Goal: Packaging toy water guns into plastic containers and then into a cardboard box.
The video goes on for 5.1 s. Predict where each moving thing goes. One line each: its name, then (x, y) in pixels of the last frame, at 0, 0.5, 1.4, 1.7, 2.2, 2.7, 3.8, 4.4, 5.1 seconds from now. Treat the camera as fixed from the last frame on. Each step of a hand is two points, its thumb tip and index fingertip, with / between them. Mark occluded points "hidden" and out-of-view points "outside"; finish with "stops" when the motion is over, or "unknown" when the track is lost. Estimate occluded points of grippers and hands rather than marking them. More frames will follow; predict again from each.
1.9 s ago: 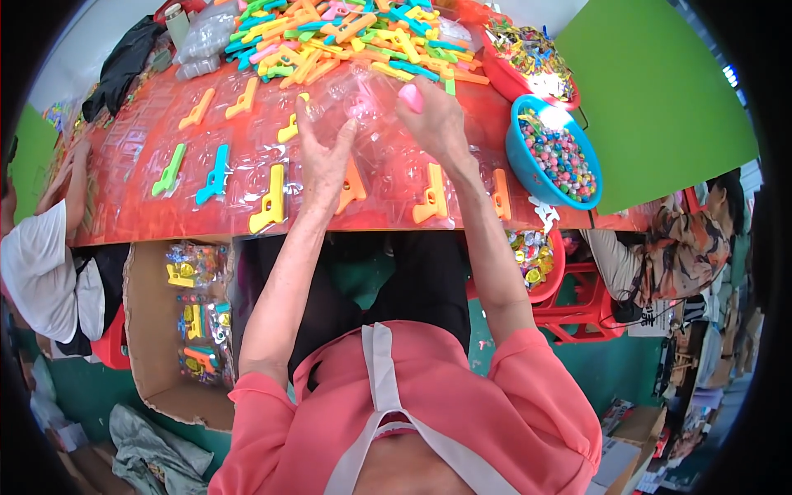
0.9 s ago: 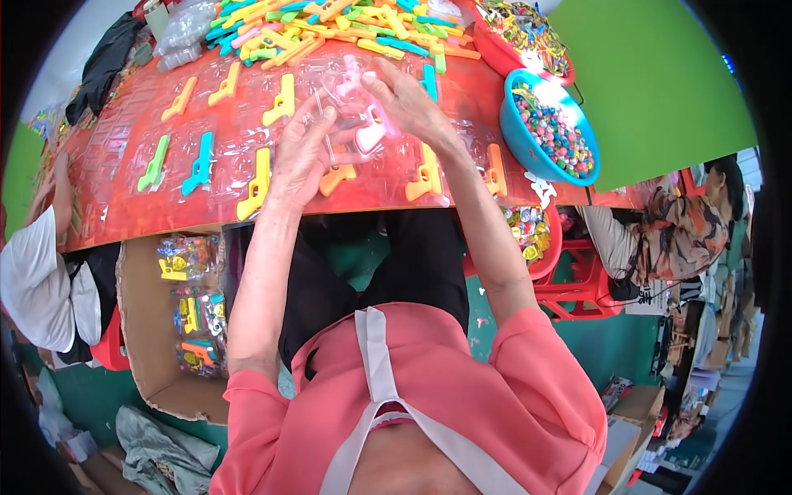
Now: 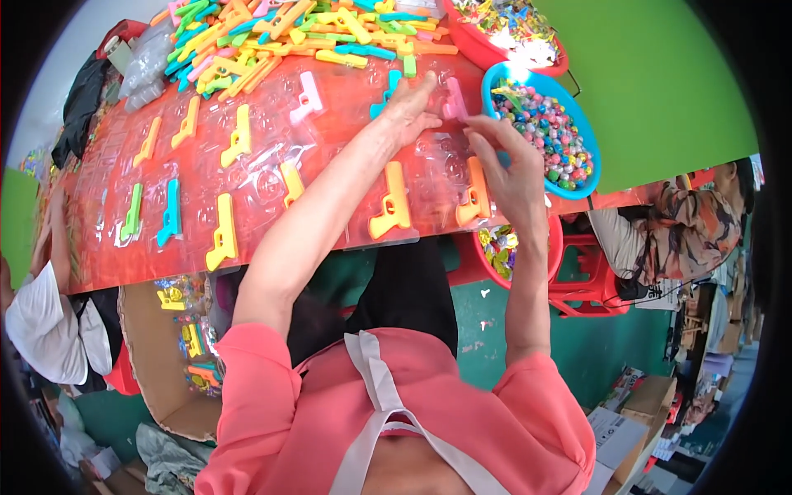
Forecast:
clear plastic blister tray: hidden (263, 132) (272, 164) (246, 169) (248, 178) (263, 175) (305, 202) (312, 237) (268, 313)
green toy water gun: hidden hidden hidden hidden hidden (418, 63) (356, 182) (338, 226) (291, 302)
left hand: (434, 74)/(400, 84) (246, 100)/(239, 88) (229, 171)/(239, 146) (226, 170)/(223, 148) (219, 183)/(216, 163) (232, 181)/(228, 158) (274, 195)/(279, 167) (291, 233)/(296, 202) (238, 315)/(244, 280)
right hand: (474, 139)/(474, 121) (368, 103)/(373, 98) (317, 147)/(315, 130) (406, 40)/(407, 37) (412, 50)/(414, 41) (410, 53)/(409, 41) (378, 194)/(365, 178) (357, 255)/(351, 243) (306, 256)/(293, 217)

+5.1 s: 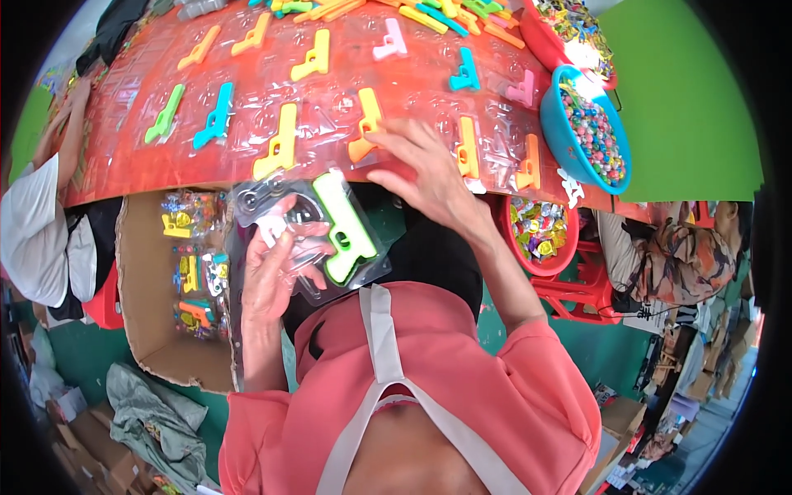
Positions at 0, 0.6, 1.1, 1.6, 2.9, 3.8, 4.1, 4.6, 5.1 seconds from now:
clear plastic blister tray: (316, 235) (306, 208) (316, 194) (427, 187) hidden (481, 260) (481, 258) (487, 257) (481, 247)
green toy water gun: (345, 228) (324, 191) (338, 187) (448, 185) hidden (495, 277) (494, 277) (504, 274) (490, 276)
yellow plastic disc toy: hidden hidden hidden hidden (531, 223) (632, 213) (614, 192) (575, 215) (485, 244)
small purple plastic piece: hidden hidden hidden hidden hidden (615, 218) (597, 191) stops
left hand: (284, 230)/(292, 197) (266, 200)/(276, 174) (273, 190)/(288, 159) (388, 147)/(410, 136) unknown
right hand: (375, 181)/(372, 139) (357, 149)/(363, 104) (434, 128)/(451, 93) (539, 146)/(551, 129) (532, 226)/(530, 222) (632, 219)/(631, 213) (613, 195)/(613, 190) (577, 223)/(575, 214) (501, 244)/(506, 245)

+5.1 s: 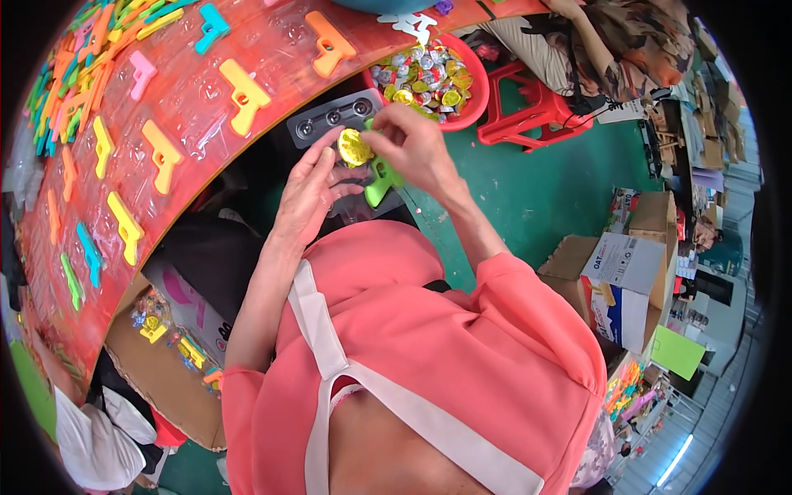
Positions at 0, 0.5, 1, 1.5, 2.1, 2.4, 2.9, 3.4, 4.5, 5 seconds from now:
clear plastic blister tray: (349, 155) (355, 159) (355, 164) (348, 171) (349, 168) (352, 164) (337, 180) (318, 180) (278, 54) (314, 55)
green toy water gun: (382, 176) (386, 165) (384, 170) (379, 174) (379, 168) (381, 165) (369, 185) (350, 184) (312, 48) (349, 52)
yellow plastic disc toy: (354, 147) (357, 150) (357, 155) (352, 158) (351, 154) (354, 151) (340, 168) (322, 168) (270, 36) (310, 37)
yellow plastic disc toy: hidden hidden (412, 60) (309, 36) (330, 33) stops
yellow plastic disc toy: hidden hidden hidden hidden hidden (442, 78) (237, 74) (208, 93) hidden (212, 90)
left hand: (328, 147)/(343, 131) (336, 147)/(349, 136) (335, 153)/(349, 142) (330, 156)/(345, 144) (329, 153)/(344, 142) (331, 149)/(347, 137) (314, 169)/(333, 149) (293, 171)/(315, 150) (225, 38)/(257, 30) (274, 29)/(295, 22)
right hand: (371, 136)/(380, 131) (440, 109)/(447, 100) (404, 70)/(423, 59) (295, 26)/(322, 6) (398, 101)/(406, 97) (430, 88)/(432, 87) (252, 83)/(257, 67) (208, 97)/(209, 73) outside outside

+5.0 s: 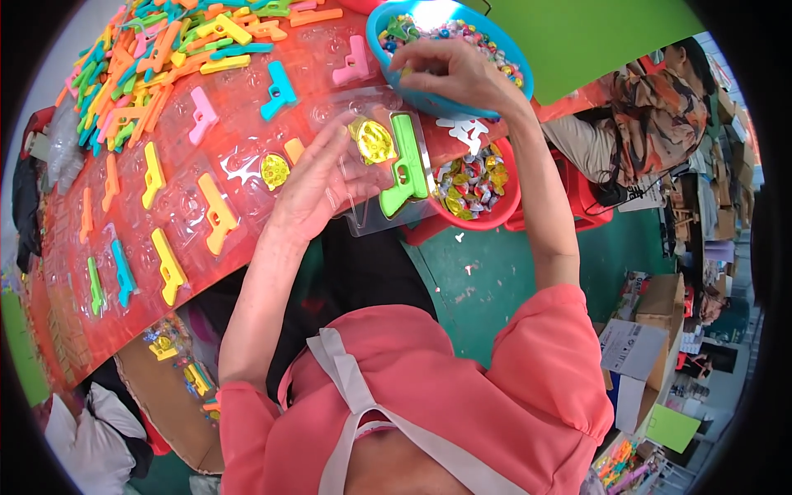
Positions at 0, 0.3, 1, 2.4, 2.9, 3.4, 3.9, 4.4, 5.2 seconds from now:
clear plastic blister tray: (375, 161) (382, 171) (388, 179) (197, 177) (148, 218) (124, 244) (154, 288) (186, 308) (218, 233)
green toy water gun: (407, 165) (412, 176) (417, 185) (225, 154) (172, 190) (141, 215) (167, 261) (198, 286) (237, 214)
yellow plastic disc toy: (374, 141) (381, 150) (389, 157) (192, 165) (134, 210) (110, 237) (139, 281) (170, 301) (204, 217)
red marble: hidden hidden hidden (139, 177) (93, 225) (81, 266) (110, 310) (137, 325) (161, 229)
green marble: hidden (410, 92) (376, 121) (162, 148) (105, 198) (85, 236) (112, 281) (142, 297) (175, 206)
yellow marble: hidden hidden hidden (185, 120) (119, 167) (90, 205) (114, 252) (145, 269) (189, 183)
small white plastic stick: hidden hidden hidden hidden hidden hidden (226, 77) (222, 128) (190, 178)
left hand: (343, 128)/(359, 117) (348, 135)/(366, 124) (362, 148)/(372, 127) (171, 180)/(165, 157) (115, 226)/(116, 216) (98, 257)/(96, 241) (130, 304)/(124, 283) (159, 322)/(150, 294) (163, 239)/(185, 205)
right hand: (406, 82)/(398, 72) (389, 114)/(379, 87) (390, 87)/(382, 69) outside outside outside (227, 77)/(229, 74) (232, 133)/(233, 127) (196, 176)/(194, 172)

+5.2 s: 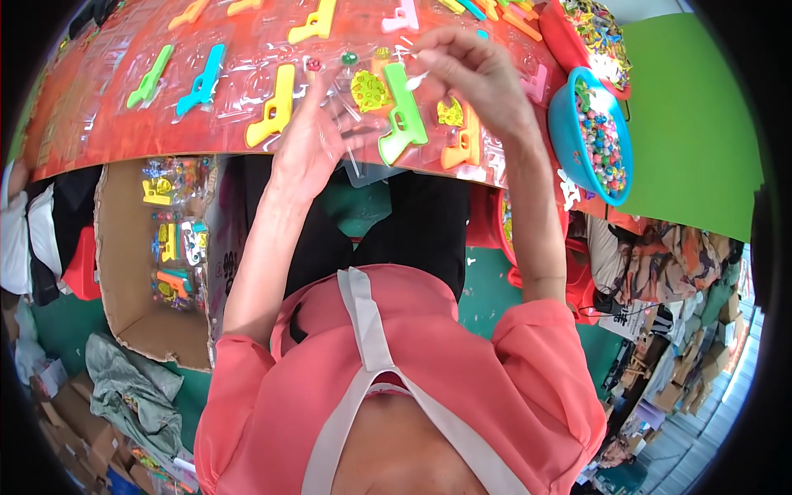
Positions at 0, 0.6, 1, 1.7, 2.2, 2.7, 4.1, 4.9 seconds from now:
clear plastic blister tray: (369, 114) (394, 121) (427, 125) (443, 120) (418, 141) (414, 147) (277, 158) (297, 154)
green toy water gun: (403, 114) (429, 128) (459, 134) (474, 127) (445, 171) (436, 182) (299, 122) (320, 122)
yellow plastic disc toy: (369, 90) (395, 100) (431, 105) (447, 96) hidden hidden hidden (287, 126)
red marble: (313, 64) (342, 68) (384, 62) (399, 55) (379, 72) (370, 77) (216, 128) (224, 119)
green marble: (349, 58) (380, 65) (419, 65) (435, 59) (417, 78) hidden (245, 112) (253, 103)
yellow marble: (382, 53) (416, 62) (454, 69) (469, 63) (451, 82) hidden (276, 96) (284, 86)
small white plastic stick: (411, 52) (362, 151) (392, 148) (405, 136) hidden hidden hidden (274, 184)
colorful toy airplane: hidden hidden hidden (560, 54) (404, 166) (387, 167) (275, 229) (260, 179)
left hand: (317, 74)/(348, 66) (338, 73)/(375, 73) (380, 67)/(412, 73) (391, 61)/(427, 67) (357, 76)/(406, 85) (349, 83)/(406, 92) (200, 154)/(255, 119) (212, 137)/(268, 106)
right hand: (423, 57)/(415, 52) (496, 100)/(499, 91) (620, 39)/(620, 35) (578, 63)/(571, 52) (419, 140)/(411, 141) (396, 144)/(382, 134) (262, 215)/(253, 207) (302, 219)/(283, 226)

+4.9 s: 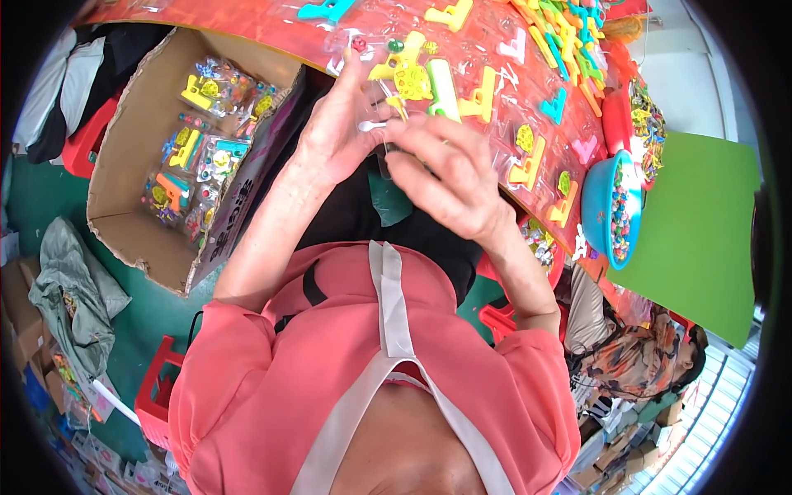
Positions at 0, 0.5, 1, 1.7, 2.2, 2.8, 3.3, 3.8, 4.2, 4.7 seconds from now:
clear plastic blister tray: (408, 109) (414, 114) (411, 113) (324, 126) (129, 146) (235, 154) (218, 123) (202, 96) (216, 96) (216, 111)
green toy water gun: (444, 94) (449, 111) (446, 89) (357, 119) (138, 123) (247, 140) (229, 102) (213, 72) (230, 73) (232, 87)
yellow plastic disc toy: (413, 82) (418, 92) (416, 84) (314, 96) (115, 142) (229, 144) (206, 115) (190, 93) (207, 93) (208, 105)
red marble: (359, 43) (369, 49) (370, 48) (254, 75) hidden hidden hidden (166, 128) (177, 125) (175, 132)
green marble: (395, 46) (407, 55) (408, 55) (293, 62) hidden hidden hidden (166, 106) (181, 101) (180, 109)
yellow marble: (431, 48) (442, 61) (443, 60) (330, 48) hidden hidden hidden (168, 84) (184, 80) (186, 87)
colorful toy airplane: (396, 106) (384, 119) (382, 129) (308, 160) (130, 164) (232, 171) (226, 140) (220, 108) (228, 113) (228, 127)
left hand: (349, 49)/(395, 57) (356, 58)/(400, 65) (350, 55)/(398, 66) (293, 122)/(284, 72) (100, 161)/(103, 146) (216, 148)/(220, 141) (193, 132)/(198, 126) (178, 117)/(186, 108) (188, 116)/(201, 107) (185, 128)/(199, 118)
right hand: (407, 163)/(403, 156) (391, 192)/(377, 176) (394, 162)/(390, 133) (472, 138)/(466, 125) (410, 167)/(404, 160) (382, 175)/(377, 169) (260, 133)/(262, 114) (236, 121)/(246, 110) (250, 112)/(251, 102) (262, 90)/(274, 73)

